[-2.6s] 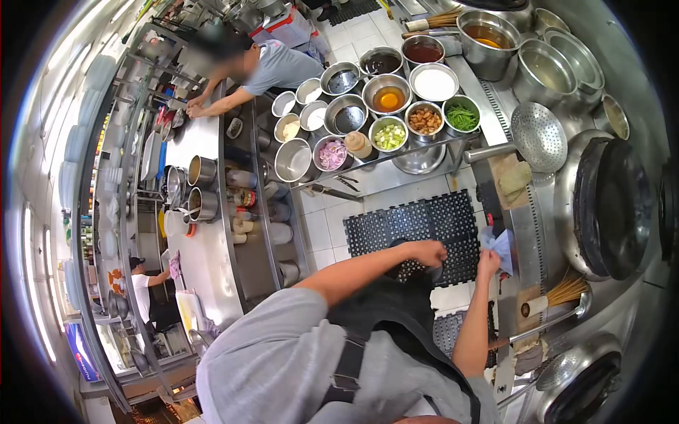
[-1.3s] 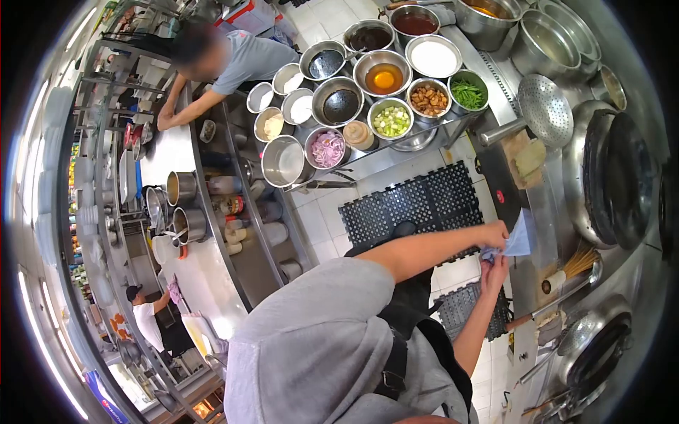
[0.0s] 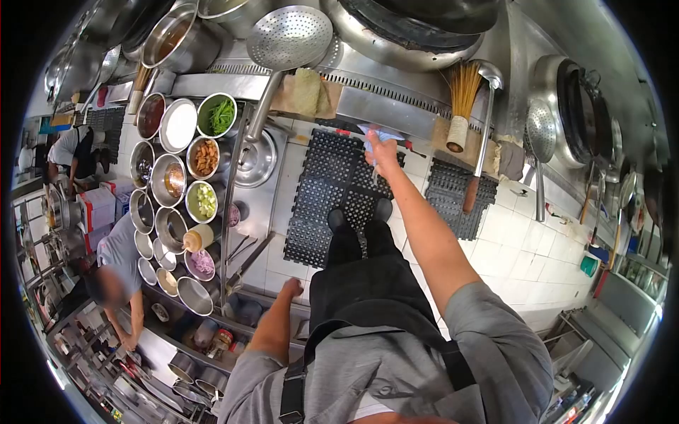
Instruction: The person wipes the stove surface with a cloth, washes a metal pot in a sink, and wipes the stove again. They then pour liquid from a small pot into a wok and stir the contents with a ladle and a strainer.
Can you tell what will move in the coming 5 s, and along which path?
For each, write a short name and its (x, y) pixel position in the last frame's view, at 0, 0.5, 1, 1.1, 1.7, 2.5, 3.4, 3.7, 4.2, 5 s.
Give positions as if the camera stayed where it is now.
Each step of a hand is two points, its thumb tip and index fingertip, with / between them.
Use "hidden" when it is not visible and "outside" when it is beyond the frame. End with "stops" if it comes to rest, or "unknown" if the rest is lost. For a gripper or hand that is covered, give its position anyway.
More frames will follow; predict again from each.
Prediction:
light blue cloth: (380, 135) (384, 134) (393, 118) (363, 108) (404, 130) (404, 113) (417, 120) (385, 103) (383, 148) (380, 142)
left hand: (301, 289)/(299, 285) (303, 270)/(303, 264) (300, 296)/(299, 292) (303, 291)/(302, 286) (308, 283)/(308, 277) (308, 258)/(308, 251) (302, 278)/(302, 270) (303, 283)/(303, 277) (299, 274)/(299, 269) (383, 100)/(385, 80)
right hand: (369, 131)/(370, 137) (369, 131)/(371, 142) (405, 122)/(416, 101) (356, 128)/(365, 101) (417, 158)/(427, 146) (387, 132)/(397, 111) (393, 137)/(410, 118) (365, 126)/(374, 105) (391, 182)/(389, 174) (397, 108)/(399, 95)

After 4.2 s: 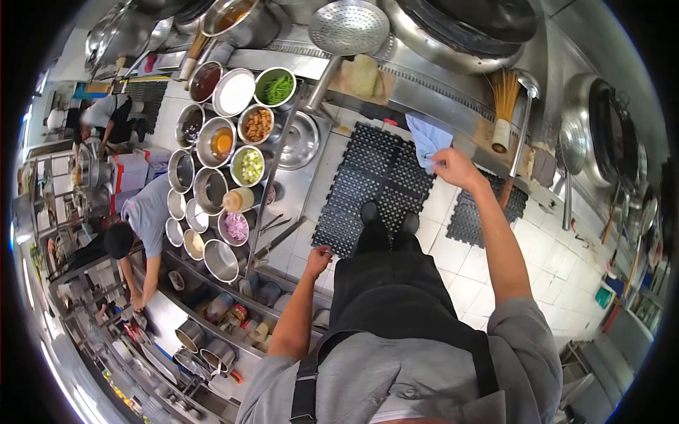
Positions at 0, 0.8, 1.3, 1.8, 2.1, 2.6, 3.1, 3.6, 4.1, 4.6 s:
left hand: (330, 254)/(331, 249) (434, 92)/(436, 75) (437, 91)/(439, 71) (425, 118)/(435, 99) (302, 237)/(300, 229) (324, 199)/(325, 195) (407, 225)/(406, 218) (490, 242)/(488, 240) (550, 247)/(550, 238) (466, 338)/(464, 337)
right hand: (436, 167)/(434, 160) (446, 102)/(448, 91) (443, 98)/(446, 84) (488, 130)/(488, 119) (469, 258)/(471, 259) (462, 272)/(457, 273) (474, 313)/(471, 315) (524, 313)/(521, 311) (613, 295)/(618, 298) (623, 280)/(629, 278)

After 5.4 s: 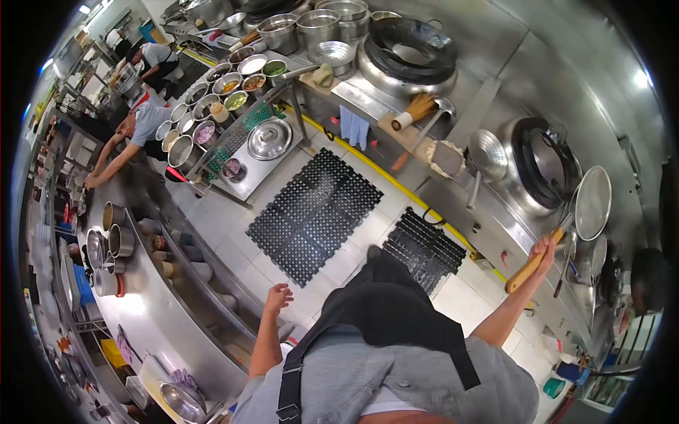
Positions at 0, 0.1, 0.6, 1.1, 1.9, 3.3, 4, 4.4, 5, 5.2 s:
mesh strainer with yellow wooden handle: (589, 209) (585, 178) (490, 26) (436, 15) (416, 2) (388, 2) (383, 2) (390, 0) outside outside
small steel pot: (384, 19) (384, 19) (384, 19) (384, 19) (385, 14) outside outside outside (346, 7) (345, 5)
left hand: (289, 290)/(289, 286) (287, 274)/(287, 269) (275, 200)/(276, 200) (349, 19)/(350, 20) (376, 17)/(375, 17) outside outside outside (339, 9)/(340, 9) (334, 4)/(333, 5)
right hand: (553, 241)/(554, 229) (541, 213)/(543, 205) (469, 58)/(469, 58) (414, 31)/(424, 37) (393, 15)/(404, 22) (375, 1)/(377, 3) (375, 1)/(376, 3) (381, 2)/(381, 2) outside/(388, 1) outside/(390, 0)

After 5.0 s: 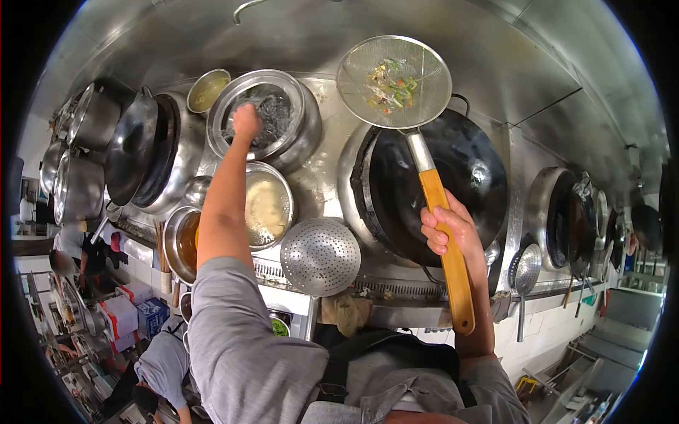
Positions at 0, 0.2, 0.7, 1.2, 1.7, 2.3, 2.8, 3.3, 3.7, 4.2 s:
mesh strainer with yellow wooden handle: (397, 90) (405, 92) (457, 92) (562, 198) (590, 311) (543, 391) outside outside outside (514, 417)
small steel pot: (264, 116) (261, 114) (279, 65) (353, 89) (364, 101) hidden hidden hidden hidden hidden
left hand: (251, 118)/(251, 115) (237, 116)/(236, 117) (248, 78)/(244, 79) (326, 89)/(324, 90) (328, 107)/(328, 109) (505, 390)/(510, 376) (540, 377)/(542, 372) (516, 396)/(515, 393) (505, 401)/(505, 396) (458, 396)/(457, 393)
right hand: (438, 208)/(431, 191) (448, 212)/(439, 192) (490, 234)/(480, 209) (531, 316)/(530, 290) (539, 372)/(543, 356) (511, 417)/(513, 411) outside outside outside outside/(491, 423)

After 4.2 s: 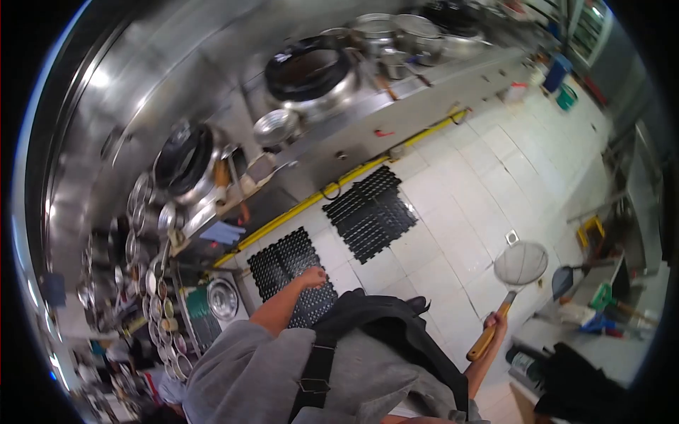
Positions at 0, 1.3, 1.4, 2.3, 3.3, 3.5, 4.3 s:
mesh strainer with yellow wooden handle: (519, 267) (414, 10) (412, 12) (422, 22) stops
steel ladle with dark brown handle: hidden (405, 67) (405, 67) (405, 67) (405, 67) (405, 65) (385, 20)
thin metal tongs: hidden (432, 25) (432, 25) (458, 32) (418, 42) (415, 57) (415, 57)
left hand: (325, 279)/(326, 278) (295, 256)/(297, 256) (291, 251)/(293, 251) (379, 114)/(381, 115) (469, 60)/(470, 62) (445, 82)/(443, 85) (407, 176)/(403, 180)
right hand: (497, 315)/(497, 309) (424, 44)/(426, 46) (426, 46)/(428, 48) (464, 41)/(466, 32) (432, 42)/(431, 45) (413, 75)/(413, 77) (390, 22)/(392, 23)

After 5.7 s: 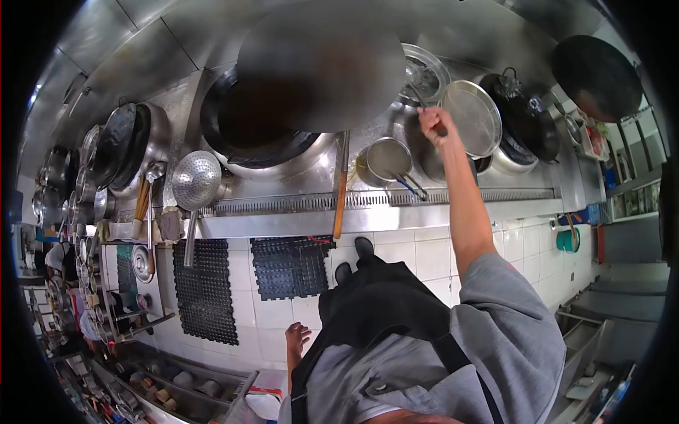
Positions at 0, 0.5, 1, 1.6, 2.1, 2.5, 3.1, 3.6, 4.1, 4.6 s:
steel ladle with dark brown handle: (420, 101) (478, 72) (514, 107) (479, 88) (484, 74) (494, 64) (470, 83) (449, 51) (460, 60) (478, 79)
left hand: (300, 326)/(300, 322) (307, 324)/(307, 322) (387, 339)/(381, 334) (457, 204)/(450, 200) (453, 166)/(452, 168) (444, 156)/(443, 158) (435, 330)/(430, 327) (477, 338)/(474, 337) (470, 330)/(466, 329) (467, 324)/(462, 323)
right hand: (427, 111)/(421, 109) (501, 82)/(479, 77) (523, 123)/(524, 124) (499, 96)/(504, 98) (510, 82)/(499, 82) (509, 85)/(508, 85) (488, 81)/(487, 87) (481, 57)/(476, 59) (498, 81)/(488, 76) (506, 83)/(498, 86)

